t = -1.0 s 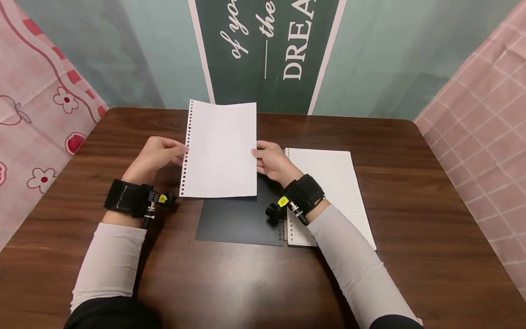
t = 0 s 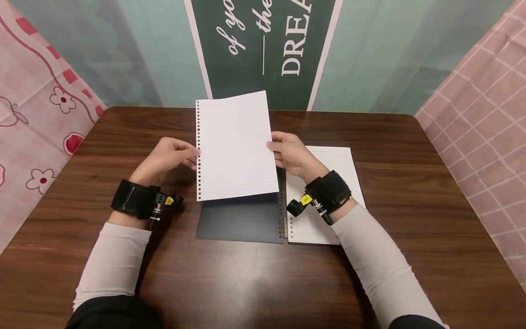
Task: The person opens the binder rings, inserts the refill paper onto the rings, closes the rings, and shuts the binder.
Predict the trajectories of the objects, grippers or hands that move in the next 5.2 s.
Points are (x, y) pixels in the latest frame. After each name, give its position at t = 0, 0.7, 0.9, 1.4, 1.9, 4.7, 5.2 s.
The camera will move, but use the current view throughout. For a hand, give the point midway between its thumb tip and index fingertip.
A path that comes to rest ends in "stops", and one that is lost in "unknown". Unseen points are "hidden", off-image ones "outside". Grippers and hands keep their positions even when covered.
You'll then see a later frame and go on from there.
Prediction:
white punched refill paper: (235, 149) (251, 149) (254, 150) (266, 157) (278, 161) (330, 183) (329, 183)
left hand: (202, 152) (217, 157) (220, 159) (230, 163) (242, 170) (294, 191) (293, 192)
right hand: (270, 138) (287, 140) (291, 141) (304, 148) (317, 152) unknown

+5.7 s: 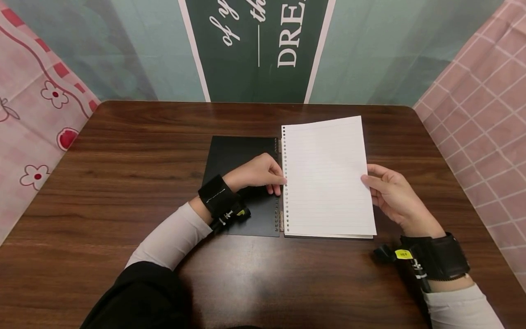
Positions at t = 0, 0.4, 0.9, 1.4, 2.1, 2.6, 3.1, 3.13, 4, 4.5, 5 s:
left hand: (290, 186) (289, 187) (287, 187) (287, 186) (287, 186) (287, 187) (286, 188) (286, 187) (286, 206) (293, 225) (293, 230)

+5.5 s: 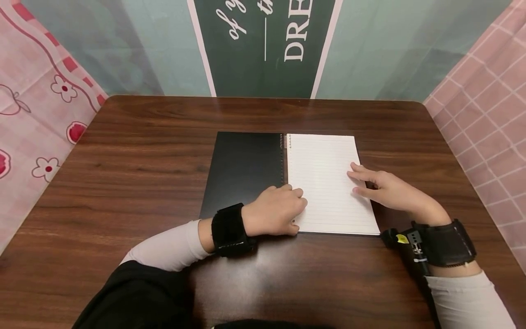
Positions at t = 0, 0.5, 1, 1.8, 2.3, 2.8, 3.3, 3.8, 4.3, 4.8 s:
left hand: (298, 224) (305, 218) (302, 153) (300, 142) (296, 146) (304, 144) (292, 125) (286, 132) (282, 134) (284, 139)
right hand: (357, 182) (356, 183) (357, 183) (356, 183) (361, 170) (346, 150) (320, 132) (294, 130) (296, 136) (296, 138)

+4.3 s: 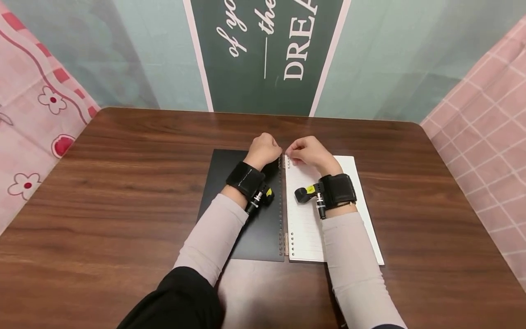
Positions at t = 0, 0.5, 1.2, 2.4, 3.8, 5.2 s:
left hand: (281, 151) (283, 156) (286, 154) (287, 152) (288, 152) (285, 168)
right hand: (295, 154) (295, 155) (293, 154) (293, 153) (294, 154) (296, 167)

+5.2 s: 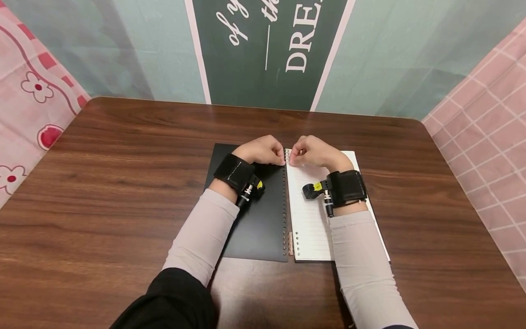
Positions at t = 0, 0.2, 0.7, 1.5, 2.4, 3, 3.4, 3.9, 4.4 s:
left hand: (286, 163) (285, 163) (286, 163) (284, 161) (278, 207) (279, 231) (280, 230) (282, 233) (291, 234)
right hand: (298, 163) (297, 162) (298, 162) (302, 164) (308, 202) (309, 230) (308, 230) (304, 231) (303, 231)

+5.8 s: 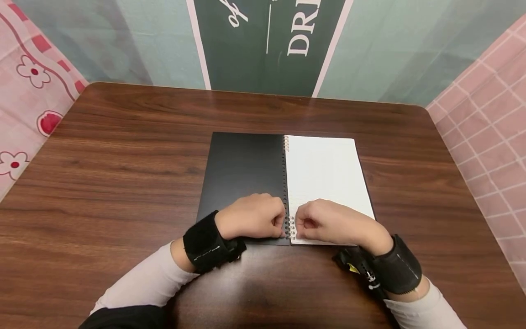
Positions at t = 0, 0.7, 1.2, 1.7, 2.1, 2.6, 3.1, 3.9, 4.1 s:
left hand: (283, 237) (287, 241) (288, 241) (286, 244) (267, 233) (227, 230) (210, 228) stops
right hand: (309, 236) (306, 241) (304, 242) (308, 241) (310, 231) (316, 218) (335, 184) (344, 158) (344, 161)

